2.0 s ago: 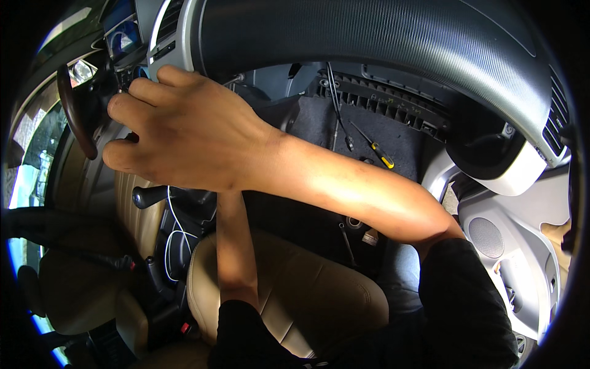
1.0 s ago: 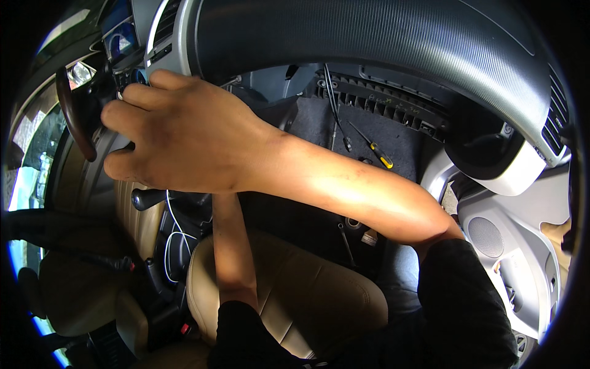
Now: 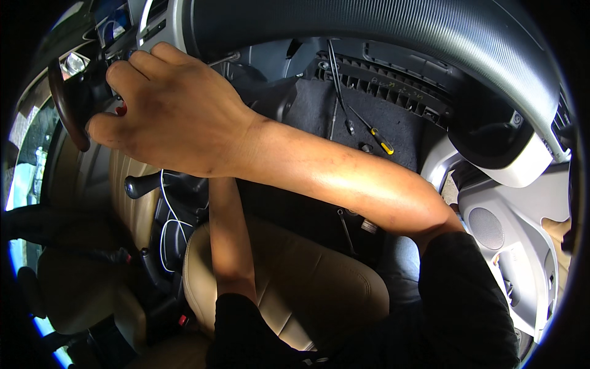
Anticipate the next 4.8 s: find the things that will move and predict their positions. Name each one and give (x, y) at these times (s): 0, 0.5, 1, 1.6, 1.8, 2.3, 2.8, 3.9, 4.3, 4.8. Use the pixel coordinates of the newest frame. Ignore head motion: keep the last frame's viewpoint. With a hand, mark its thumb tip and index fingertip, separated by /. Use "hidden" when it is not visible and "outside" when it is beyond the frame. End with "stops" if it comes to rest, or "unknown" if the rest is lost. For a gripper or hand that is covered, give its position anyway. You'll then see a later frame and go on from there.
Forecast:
red-handled screwdriver: (121, 111) (213, 146) (299, 181) (314, 201) stops
left hand: (237, 94)/(228, 69) (235, 101)/(229, 72) (187, 118)/(203, 74) (376, 272)/(378, 247) (388, 312)/(385, 293) (356, 298)/(357, 283) (343, 289)/(331, 268) (333, 296)/(318, 280) (331, 306)/(322, 290) (338, 301)/(335, 292)
right hand: (133, 131)/(130, 124) (145, 127)/(140, 110) (298, 190)/(290, 170) (388, 244)/(385, 231) (397, 246)/(397, 232) (411, 272)/(410, 262) (443, 327)/(444, 317) (412, 177)/(412, 176) (401, 133)/(405, 122) (365, 121)/(370, 110)

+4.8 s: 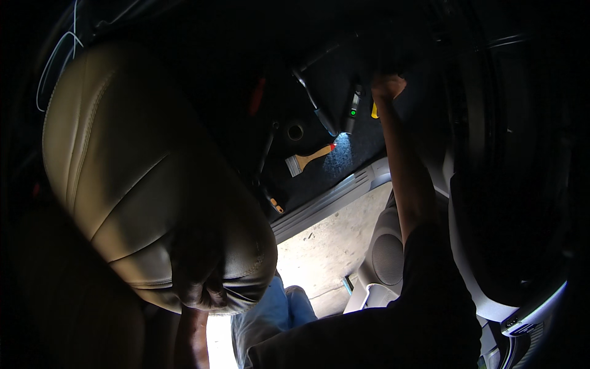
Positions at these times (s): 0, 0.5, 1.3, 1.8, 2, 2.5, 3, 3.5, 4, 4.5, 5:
left hand: (220, 276)/(219, 253) (217, 273)/(222, 260) (217, 274)/(223, 261) (219, 277)/(223, 266) (223, 278)/(223, 268) (222, 273)/(224, 265) (217, 266)/(223, 250) (211, 257)/(219, 243) (230, 244)/(226, 230) (235, 315)/(230, 309) (186, 346)/(186, 340)
right hand: (378, 68)/(392, 66) (371, 34)/(379, 39) (335, 37)/(321, 36) (390, 34)/(394, 32) (414, 43)/(418, 42) (386, 35)/(390, 32) (287, 71)/(289, 66) (330, 127)/(330, 127) (326, 285)/(329, 278) (318, 298)/(324, 296) (198, 354)/(196, 346)

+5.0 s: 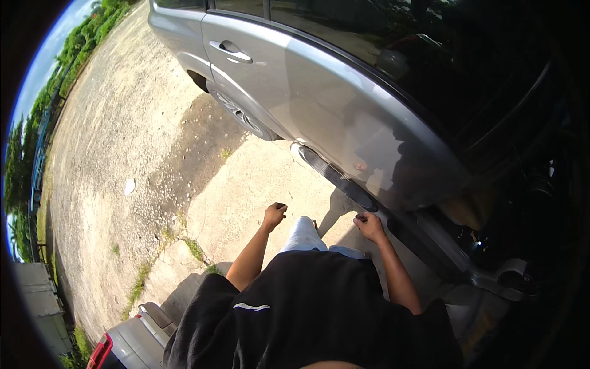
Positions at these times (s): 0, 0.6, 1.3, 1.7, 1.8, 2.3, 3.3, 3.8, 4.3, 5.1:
silver rear car door: (341, 106) (341, 106) (355, 68) (354, 138) (335, 197) (334, 299) (322, 273) stops
grey glove box with papers: hidden hidden hidden hidden hidden (383, 20) (383, 20) (383, 20) (406, 24) (370, 26)
left hand: (284, 207)/(283, 207) (208, 224)/(210, 224) (171, 232)/(173, 235) (127, 171)/(128, 172) (134, 154)/(135, 155) (192, 173)/(197, 171) (229, 167)/(231, 166) (341, 53)/(344, 51) (398, 30)/(404, 24) (363, 33)/(372, 32)
right hand: (355, 222)/(358, 219) (255, 57)/(266, 70) (288, 61)/(287, 64) (245, 156)/(254, 154) (234, 216)/(241, 209) (195, 347)/(211, 342) (212, 353)/(215, 355) (225, 273)/(225, 270) (247, 243)/(244, 240) (260, 243)/(262, 242)

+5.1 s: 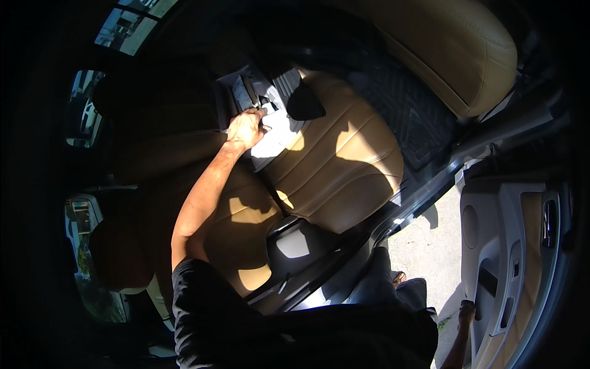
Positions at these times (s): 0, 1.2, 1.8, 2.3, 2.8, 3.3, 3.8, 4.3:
silver rear car door: (512, 268) (512, 268) (522, 272) (415, 225) (351, 182) stops
grey glove box with papers: (263, 115) outside outside outside outside outside (526, 320) (560, 198)
left hand: (265, 128)/(263, 112) outside outside outside outside outside (520, 309)/(523, 310) unknown
right hand: (463, 306)/(462, 303) (488, 365)/(488, 355) outside outside (376, 364)/(392, 345) (495, 336)/(487, 332) (521, 303)/(516, 302) (558, 226)/(553, 224)

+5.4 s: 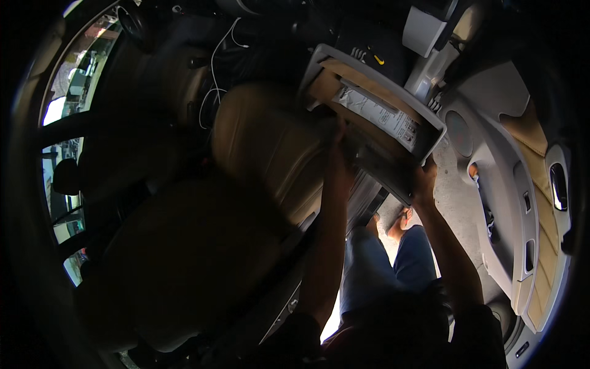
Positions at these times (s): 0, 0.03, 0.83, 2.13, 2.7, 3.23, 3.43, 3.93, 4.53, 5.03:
grey glove box with papers: (371, 120) (366, 116) (325, 92) (341, 66) (343, 66) (351, 65) (352, 67) (357, 69) (355, 68) (350, 70)
black cables with plugs: hidden hidden (322, 6) (320, 20) (319, 22) (321, 23) (316, 24) stops
left hand: (347, 130)/(349, 124) (342, 124)/(344, 119) (321, 101)/(316, 98) (329, 82)/(330, 78) (333, 87)/(333, 81) (332, 76)/(332, 75) (342, 76)/(334, 75) (345, 77)/(342, 76) (342, 76)/(339, 76) (346, 76)/(344, 76)
right hand: (411, 156)/(416, 145) (407, 151)/(413, 141) (329, 31)/(339, 23) (342, 47)/(339, 37) (339, 53)/(337, 44) (341, 54)/(342, 48) (356, 55)/(360, 51) (408, 48)/(408, 51) (407, 50)/(405, 49) (334, 17)/(360, 23)

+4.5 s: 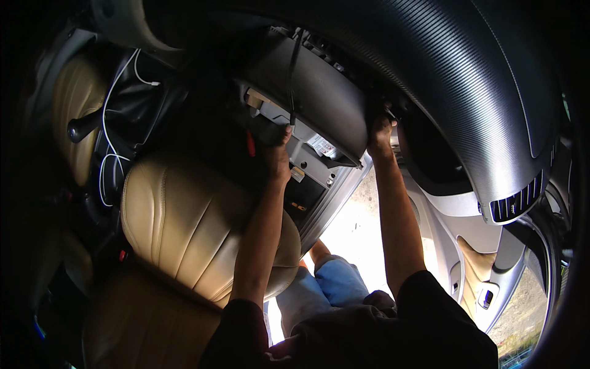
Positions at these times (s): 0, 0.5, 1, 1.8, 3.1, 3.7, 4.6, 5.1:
grey glove box with papers: (306, 115) (300, 121) (305, 118) (308, 115) (300, 122) (293, 118) (302, 114) (314, 105)
black cables with plugs: (292, 74) (292, 74) (292, 74) (292, 74) (292, 74) (346, 51) (331, 59) (322, 65)
left hand: (288, 127)/(282, 124) (293, 126)/(289, 123) (295, 125)/(292, 124) (289, 123)/(286, 120) (263, 141)/(267, 136) (257, 139)/(249, 125) (258, 137)/(245, 97) (247, 130)/(245, 108)
right hand: (382, 107)/(374, 96) (303, 40)/(334, 55) (311, 36)/(331, 42) (389, 102)/(385, 103) (381, 161)/(396, 154) (334, 88)/(363, 74) (373, 70)/(375, 61) (393, 134)/(400, 128)

